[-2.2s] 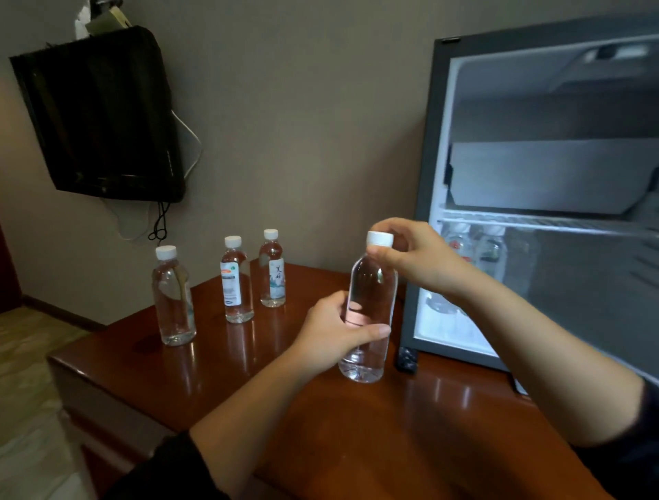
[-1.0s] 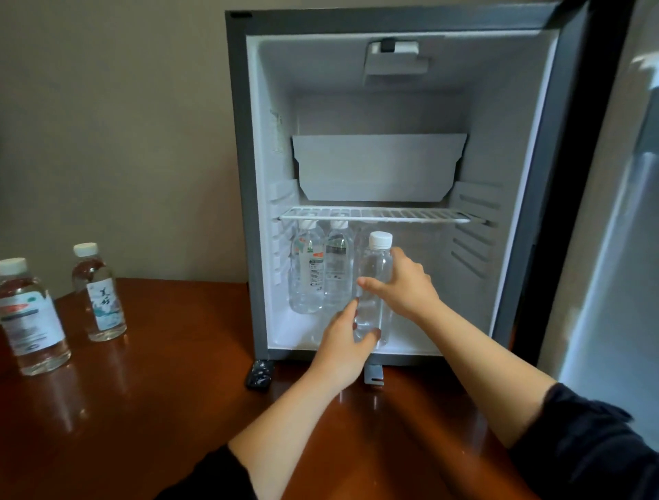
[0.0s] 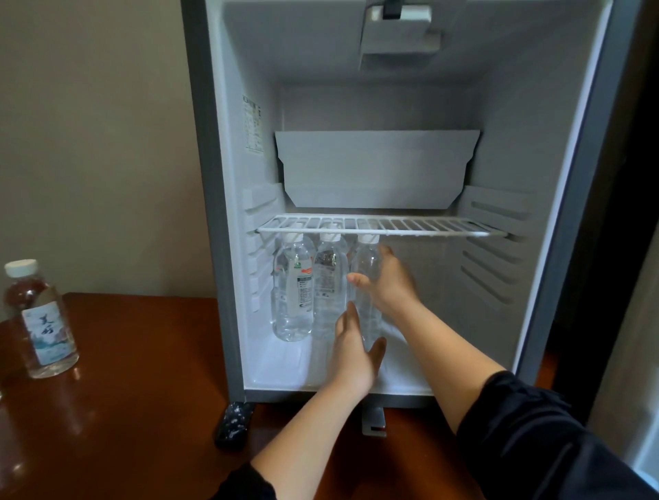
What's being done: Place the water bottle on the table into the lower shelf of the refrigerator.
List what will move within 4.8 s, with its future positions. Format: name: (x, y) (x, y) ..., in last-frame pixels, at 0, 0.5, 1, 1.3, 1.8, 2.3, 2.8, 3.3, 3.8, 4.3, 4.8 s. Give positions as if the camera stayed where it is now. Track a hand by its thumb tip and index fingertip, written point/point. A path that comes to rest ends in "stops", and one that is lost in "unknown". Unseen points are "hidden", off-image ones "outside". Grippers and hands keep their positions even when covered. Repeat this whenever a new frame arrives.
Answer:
clear water bottle with white cap: outside outside outside outside outside outside outside outside (171, 379) (356, 353) (417, 330)
left hand: (382, 333)/(350, 295) (365, 339)/(346, 313) (269, 391)/(271, 373) (129, 421)/(142, 392) outside outside outside outside (191, 433)/(172, 374) (369, 383)/(343, 332) (420, 369)/(397, 319)
right hand: (346, 275)/(376, 249) (352, 287)/(374, 298) (284, 341)/(307, 346) (180, 372)/(204, 383) outside outside outside outside (114, 365)/(147, 302) (332, 334)/(350, 283) (405, 314)/(416, 283)

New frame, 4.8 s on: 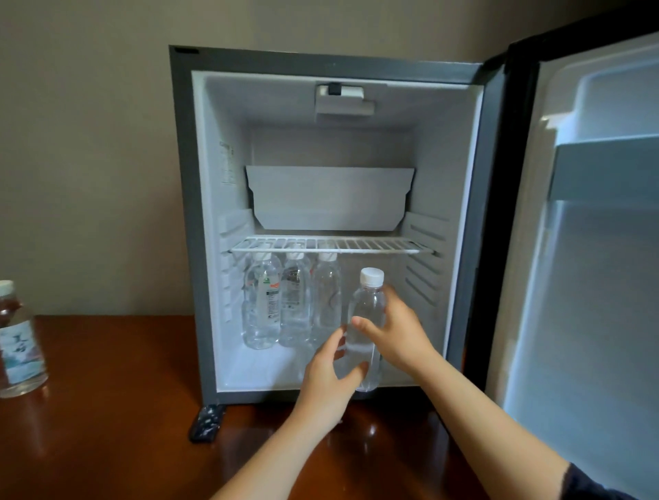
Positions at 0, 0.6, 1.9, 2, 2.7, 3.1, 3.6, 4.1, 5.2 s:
clear water bottle with white cap: (364, 330) (366, 304) (354, 294) stops
water bottle with red and white label: outside outside outside outside outside outside outside outside (116, 434)
left hand: (366, 361)/(349, 322) (338, 324)/(339, 280) (329, 334)/(339, 286) (329, 339)/(336, 294) (162, 394)/(167, 367) outside/(2, 385) outside outside (148, 462)/(123, 410)
right hand: (354, 316)/(363, 291) (355, 295)/(368, 270) (355, 297)/(359, 293) (353, 299)/(357, 309) (192, 352)/(197, 344) (34, 387)/(46, 377) outside outside (122, 407)/(136, 374)

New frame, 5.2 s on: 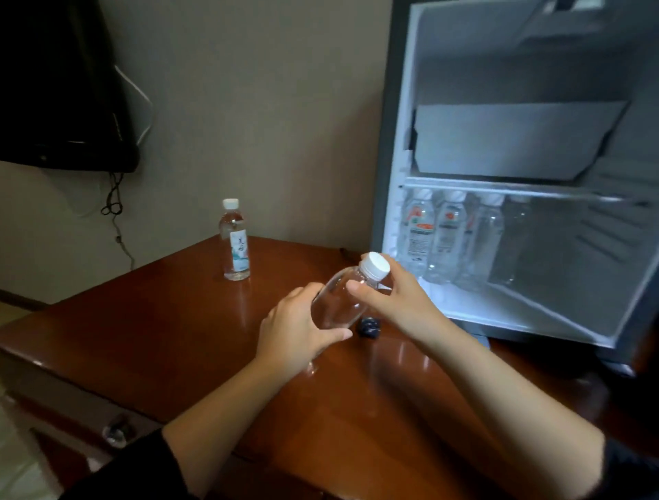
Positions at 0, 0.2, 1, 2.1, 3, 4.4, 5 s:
water bottle with red and white label: (340, 304) (406, 293) (530, 260) (517, 245) stops
water bottle with light blue label: (235, 240) (235, 240) (235, 240) (235, 240) (235, 240) (235, 249) (302, 270)
left hand: (356, 330)/(333, 293) (416, 324)/(392, 292) (538, 302)/(514, 252) (528, 294)/(507, 264) (329, 284)/(323, 289) (217, 270)/(208, 252) (317, 290)/(306, 264)
right hand: (346, 286)/(353, 266) (399, 282)/(405, 268) (511, 237)/(525, 226) (504, 228)/(535, 222) (351, 281)/(357, 281) (227, 212)/(234, 202) (296, 212)/(300, 189)

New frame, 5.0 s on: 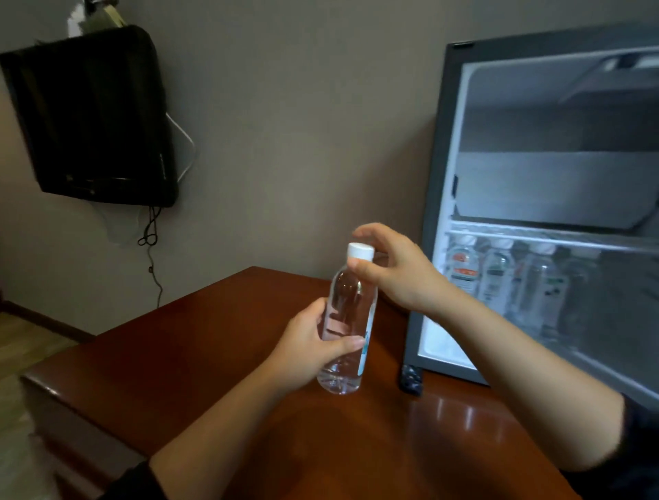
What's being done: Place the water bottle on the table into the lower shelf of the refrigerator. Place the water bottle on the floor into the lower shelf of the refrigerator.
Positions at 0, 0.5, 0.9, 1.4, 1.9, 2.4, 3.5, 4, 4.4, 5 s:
water bottle with light blue label: (348, 320) (500, 341) (589, 336) (632, 325) (619, 314) (601, 301) (622, 301) stops
left hand: (368, 345)/(352, 313) (539, 371)/(504, 338) (614, 359)/(579, 313) (652, 369)/(612, 312) (589, 323)/(607, 275) (547, 339)/(582, 286) (542, 369)/(531, 342) (389, 427)/(379, 395) (203, 485)/(198, 446) outside
right hand: (346, 261)/(349, 237) (492, 319)/(498, 293) (581, 311)/(597, 287) (619, 310)/(647, 299) (603, 290)/(632, 282) (608, 267)/(600, 273) (567, 331)/(562, 336) (444, 399)/(440, 402) (246, 439)/(239, 441) outside

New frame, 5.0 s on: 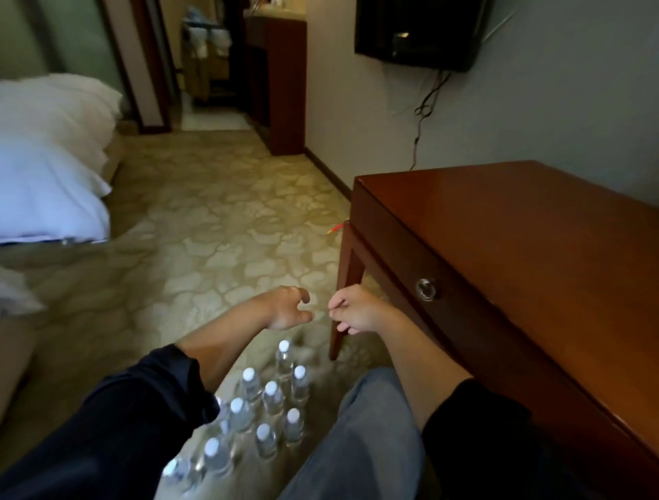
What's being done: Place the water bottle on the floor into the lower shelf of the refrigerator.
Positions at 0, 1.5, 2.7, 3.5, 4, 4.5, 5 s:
clear water bottle with white cap and label: (293, 426) (296, 408) (456, 205) outside hidden hidden hidden
left hand: (314, 312)/(308, 297) (301, 401)/(298, 392) (459, 162)/(471, 148) outside outside unknown
right hand: (330, 310)/(326, 314) (320, 361)/(314, 363) (420, 211)/(431, 172) outside unknown

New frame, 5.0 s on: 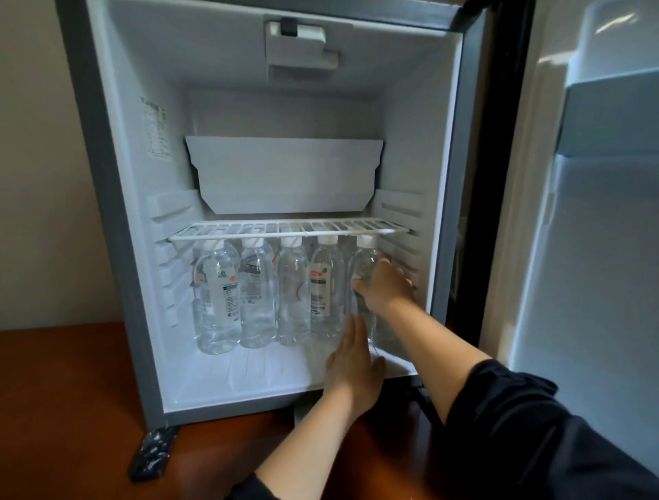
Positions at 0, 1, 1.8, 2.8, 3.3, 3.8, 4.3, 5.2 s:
left hand: (381, 352)/(358, 307) (230, 418)/(236, 393) unknown
right hand: (354, 276)/(375, 264) (259, 365)/(272, 364) unknown

